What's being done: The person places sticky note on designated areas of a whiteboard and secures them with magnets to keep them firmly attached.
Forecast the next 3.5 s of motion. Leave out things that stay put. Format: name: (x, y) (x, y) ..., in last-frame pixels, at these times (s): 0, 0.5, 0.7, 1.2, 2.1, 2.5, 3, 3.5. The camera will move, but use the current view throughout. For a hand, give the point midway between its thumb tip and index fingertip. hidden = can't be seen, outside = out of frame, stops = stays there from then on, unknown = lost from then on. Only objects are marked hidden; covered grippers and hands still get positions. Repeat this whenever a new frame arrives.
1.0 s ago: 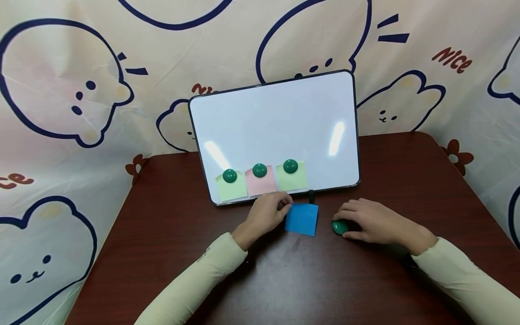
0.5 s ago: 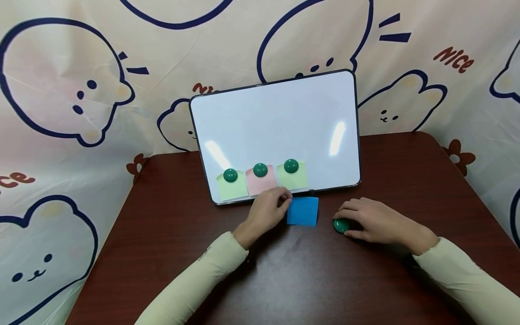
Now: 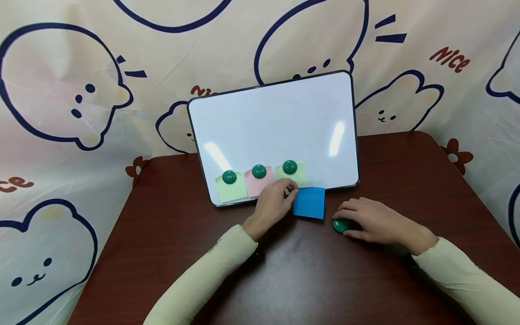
blue sticky note: (310, 203) (317, 187) (320, 183) (323, 174) stops
round green magnet: (341, 225) (340, 223) (341, 223) (341, 223) (339, 208) (335, 196) (329, 183) (324, 168)
left hand: (293, 190) (301, 176) (305, 173) (305, 166) stops
right hand: (334, 227) (333, 226) (333, 226) (333, 226) (333, 210) (330, 198) (323, 185) (317, 171)

